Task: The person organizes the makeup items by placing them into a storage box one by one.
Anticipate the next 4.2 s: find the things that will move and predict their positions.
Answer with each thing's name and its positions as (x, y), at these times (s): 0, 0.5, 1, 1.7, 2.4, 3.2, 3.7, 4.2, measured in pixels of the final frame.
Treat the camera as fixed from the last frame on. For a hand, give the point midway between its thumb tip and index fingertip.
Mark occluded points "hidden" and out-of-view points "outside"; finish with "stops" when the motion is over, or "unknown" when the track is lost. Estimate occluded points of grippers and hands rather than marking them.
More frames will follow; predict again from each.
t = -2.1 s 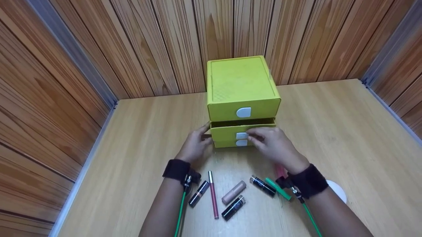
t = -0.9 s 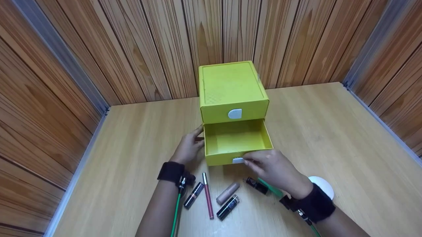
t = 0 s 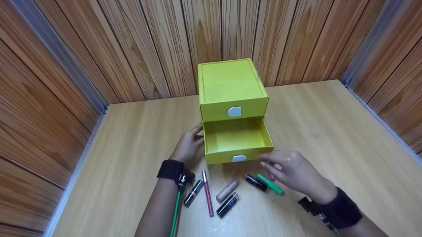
round shiny white compact: (320, 185) (320, 185) (316, 186) (314, 186) (307, 176) (272, 143) (241, 133) (220, 133)
right hand: (263, 163) (301, 164) (310, 176) (313, 189) (305, 177) (269, 148) (239, 138) (217, 135)

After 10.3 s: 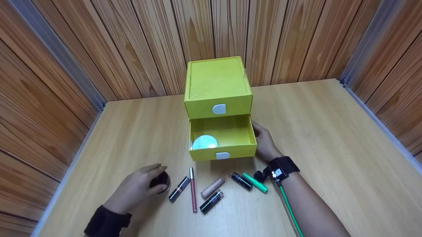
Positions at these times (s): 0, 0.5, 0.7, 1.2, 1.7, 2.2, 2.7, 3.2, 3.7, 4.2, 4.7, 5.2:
round black compact: (160, 182) (160, 182) (162, 181) (165, 163) (174, 147) (199, 136) (224, 131) (238, 128) (243, 132) (245, 134) (243, 136) (243, 137)
left hand: (169, 178) (170, 182) (171, 180) (176, 162) (184, 145) (208, 135) (233, 130) (247, 130) (250, 134) stops

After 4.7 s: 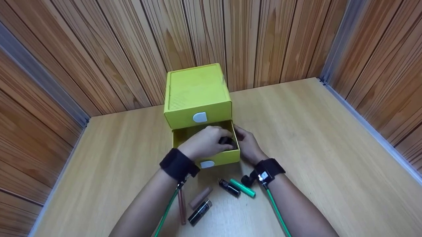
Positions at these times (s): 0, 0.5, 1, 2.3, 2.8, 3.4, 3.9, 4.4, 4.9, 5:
yellow drawer with white handle: (206, 148) (206, 148) (206, 148) (205, 148) (205, 147) (205, 141) (205, 136) (205, 134) stops
round black compact: (225, 142) (224, 144) (214, 143) (214, 143) (214, 143) (214, 143) (214, 143) hidden hidden hidden
left hand: (237, 144) (235, 142) (188, 137) (179, 168) (181, 166) (181, 155) (181, 145) (182, 140) stops
right hand: (232, 131) (230, 131) (231, 131) (244, 163) (243, 159) (238, 147) (237, 137) (237, 128) stops

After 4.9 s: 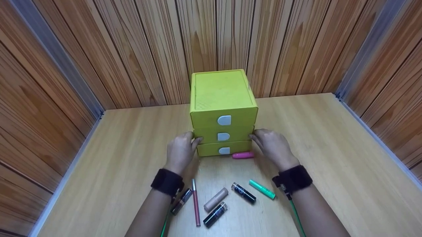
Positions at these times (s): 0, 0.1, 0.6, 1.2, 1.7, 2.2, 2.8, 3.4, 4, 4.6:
pink lip balm tube: (243, 155) (243, 155) (243, 155) (241, 156) (242, 156) (240, 158) (266, 176) (267, 193) (269, 193) hidden
left hand: (201, 140) (201, 140) (201, 141) (197, 131) (199, 138) (200, 146) (201, 146) (201, 145) (200, 140) (200, 137)
right hand: (255, 137) (256, 137) (256, 137) (239, 149) (248, 153) (249, 162) (276, 184) (278, 203) (256, 175) (228, 152)

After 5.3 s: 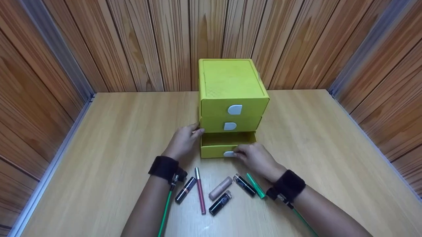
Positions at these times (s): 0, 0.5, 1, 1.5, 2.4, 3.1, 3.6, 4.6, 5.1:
red lip pencil with silver cap: (200, 191) (200, 191) (200, 191) (200, 191) (200, 191) (202, 188) (209, 175) (214, 151) (208, 151)
right hand: (236, 155) (238, 169) (238, 172) (248, 162) (216, 193) (207, 191) (214, 183) (219, 153) (212, 152)

